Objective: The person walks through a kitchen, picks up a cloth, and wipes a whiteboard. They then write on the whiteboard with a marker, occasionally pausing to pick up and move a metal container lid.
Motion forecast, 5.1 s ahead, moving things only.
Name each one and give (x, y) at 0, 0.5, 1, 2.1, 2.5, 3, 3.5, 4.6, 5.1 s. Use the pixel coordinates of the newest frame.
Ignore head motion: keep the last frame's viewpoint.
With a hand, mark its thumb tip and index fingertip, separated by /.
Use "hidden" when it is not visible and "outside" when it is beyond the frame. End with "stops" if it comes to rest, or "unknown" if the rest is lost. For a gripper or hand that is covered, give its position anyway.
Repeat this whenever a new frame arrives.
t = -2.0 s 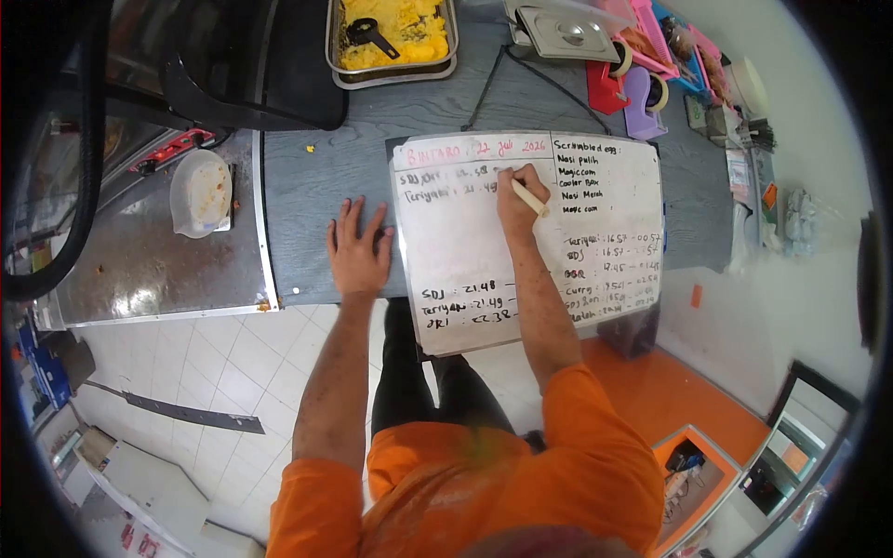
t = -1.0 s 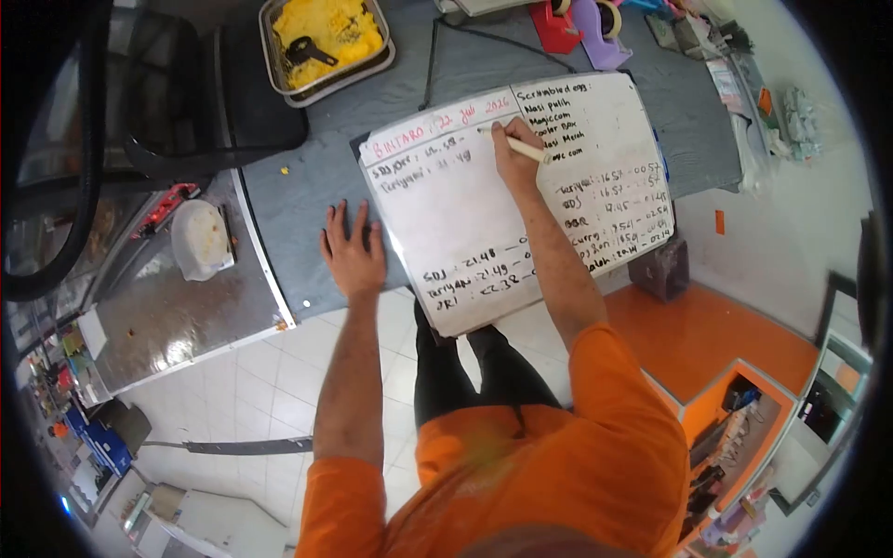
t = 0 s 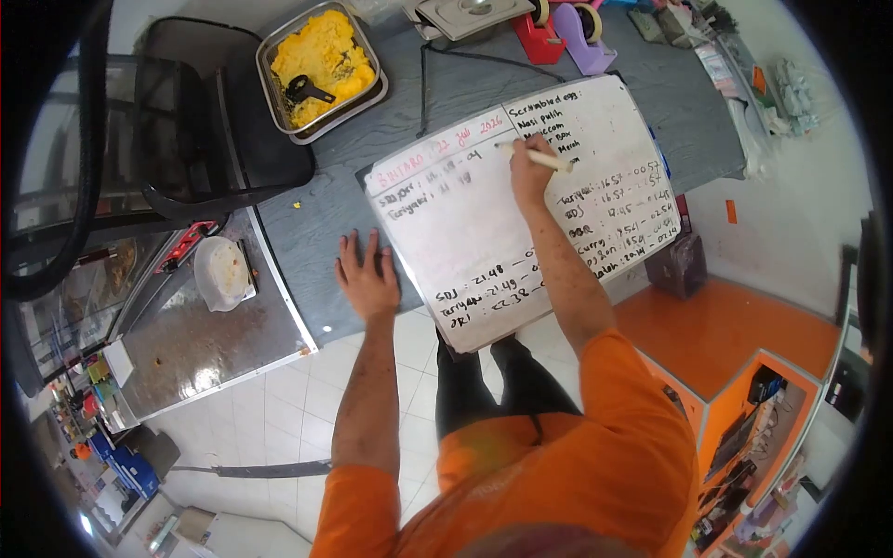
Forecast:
cream-colored whiteboard marker: (539, 158) (549, 133) (515, 156) (556, 153) (450, 235) (519, 184) (574, 163) (525, 173) (562, 164)
right hand: (516, 141)/(521, 153) (519, 133)/(530, 142) (496, 144)/(507, 154) (531, 133)/(536, 148) (427, 218)/(438, 216) (498, 167)/(508, 178) (548, 143)/(549, 148) (506, 159)/(518, 171) (548, 147)/(551, 161)

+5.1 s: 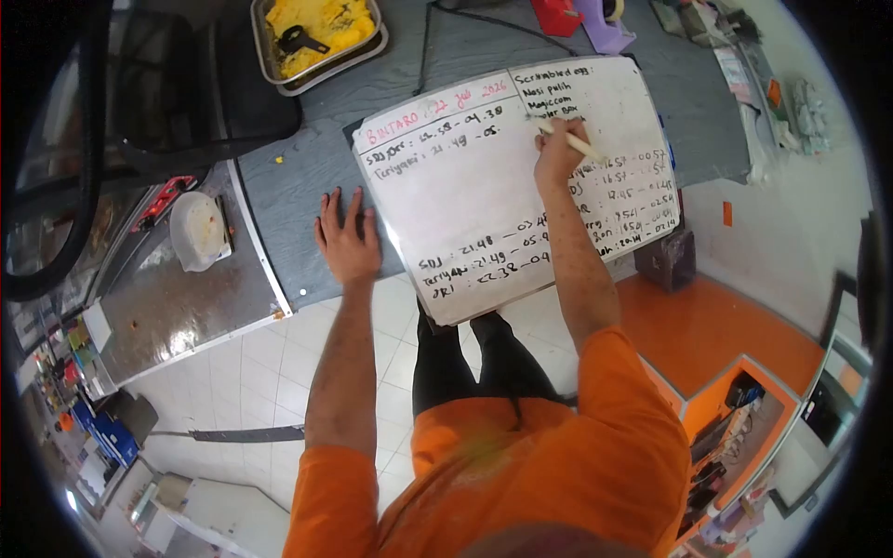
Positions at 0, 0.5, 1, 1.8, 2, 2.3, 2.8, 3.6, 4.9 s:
cream-colored whiteboard marker: (567, 138) (538, 135) (538, 135) (575, 139) (500, 173) (421, 204) (422, 215) (414, 215) (428, 211)
right hand: (554, 118)/(556, 133) (521, 116)/(529, 129) (523, 120)/(531, 134) (566, 117)/(563, 120) (477, 153)/(475, 149) (396, 189)/(412, 196) (396, 197)/(409, 203) (396, 198)/(408, 202) (413, 190)/(424, 203)

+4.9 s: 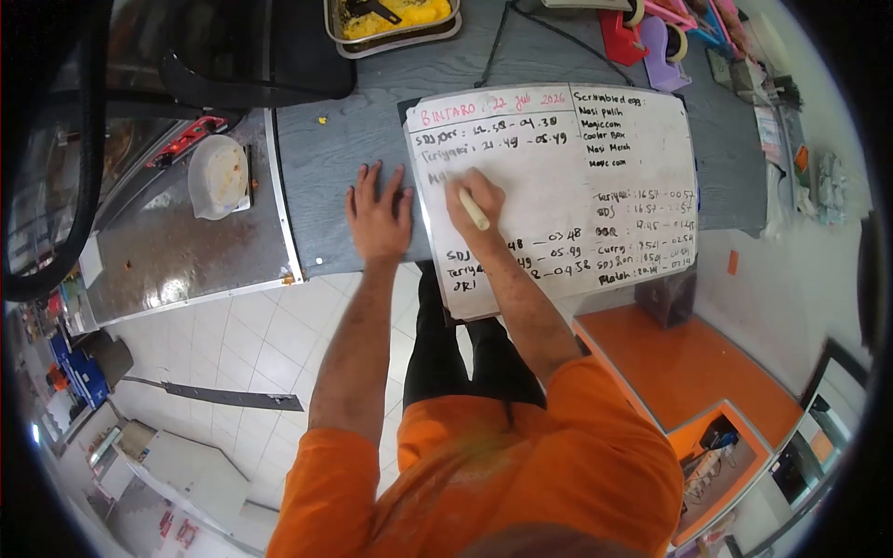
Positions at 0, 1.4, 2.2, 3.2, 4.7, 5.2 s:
cream-colored whiteboard marker: (472, 204) (506, 199) (518, 195) (549, 195) (583, 191) (571, 193)
right hand: (461, 179)/(471, 195) (499, 174)/(502, 192) (501, 171)/(513, 184) (537, 169)/(547, 184) (577, 161)/(578, 169) (561, 166)/(571, 179)

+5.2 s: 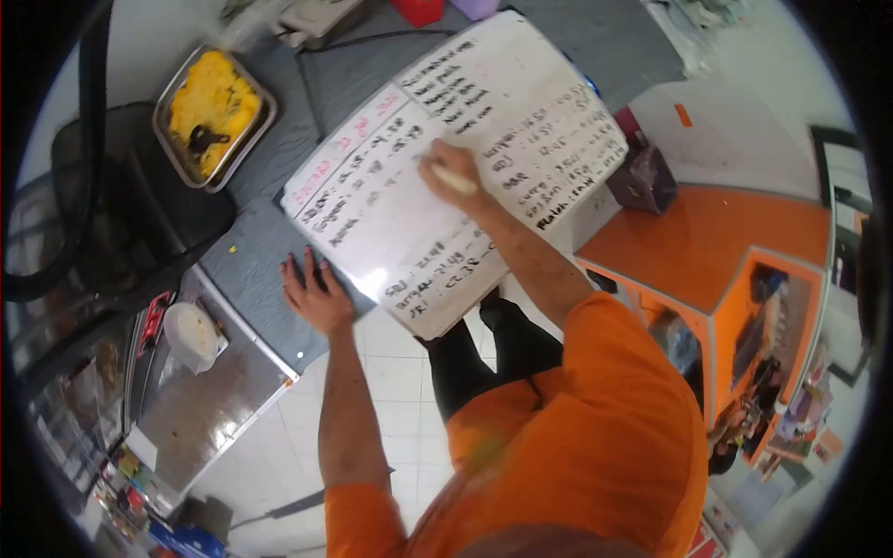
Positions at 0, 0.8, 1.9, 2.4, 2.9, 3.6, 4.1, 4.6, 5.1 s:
cream-colored whiteboard marker: (446, 176) (442, 170) (451, 164) (497, 149) (376, 262) stops
right hand: (421, 159)/(438, 164) (419, 156)/(434, 162) (435, 146)/(448, 156) (472, 128)/(479, 140) (351, 251)/(363, 248) (359, 257)/(370, 256) (351, 259)/(360, 261) (356, 262)/(364, 264) (357, 253)/(365, 257)

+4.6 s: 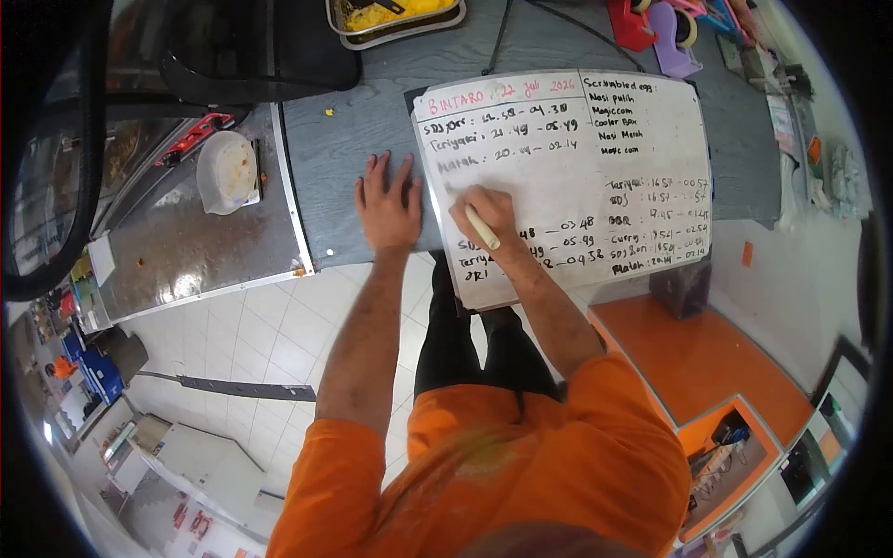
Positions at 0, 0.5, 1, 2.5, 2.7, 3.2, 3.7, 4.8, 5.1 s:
cream-colored whiteboard marker: (477, 222) (478, 217) (483, 216) (535, 207) (533, 208) (533, 206) (528, 207) (537, 208) (537, 208)
right hand: (460, 200)/(469, 206) (467, 192)/(475, 202) (473, 189)/(481, 200) (522, 181)/(534, 193) (520, 184)/(532, 194) (520, 182)/(532, 193) (518, 183)/(527, 195) (530, 181)/(539, 192) (532, 181)/(540, 193)

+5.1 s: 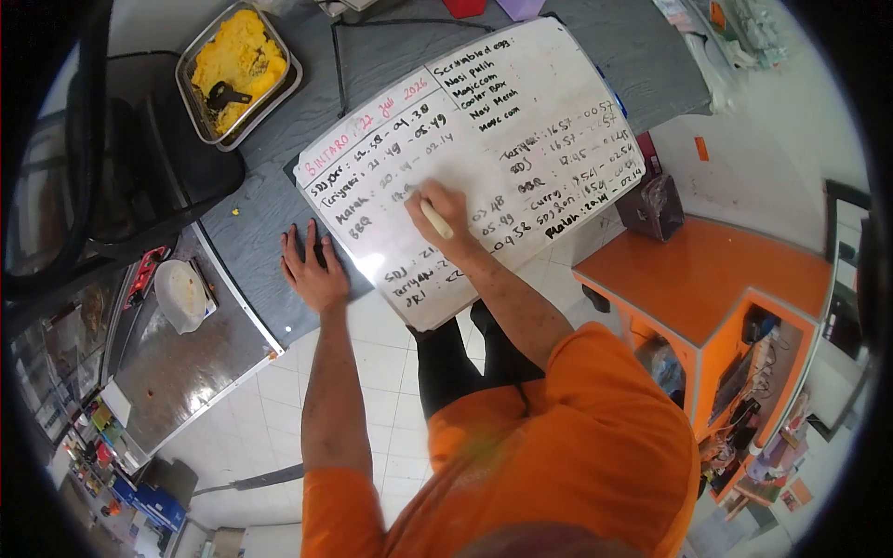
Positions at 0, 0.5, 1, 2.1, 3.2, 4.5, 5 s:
cream-colored whiteboard marker: (433, 216) (437, 214) (448, 169) (460, 173) (447, 197) (473, 169) (471, 171)
right hand: (417, 194)/(427, 201) (419, 190)/(431, 202) (417, 180)/(444, 142) (445, 157)/(434, 146) (422, 179)/(436, 192) (454, 154)/(465, 168) (448, 156)/(462, 169)

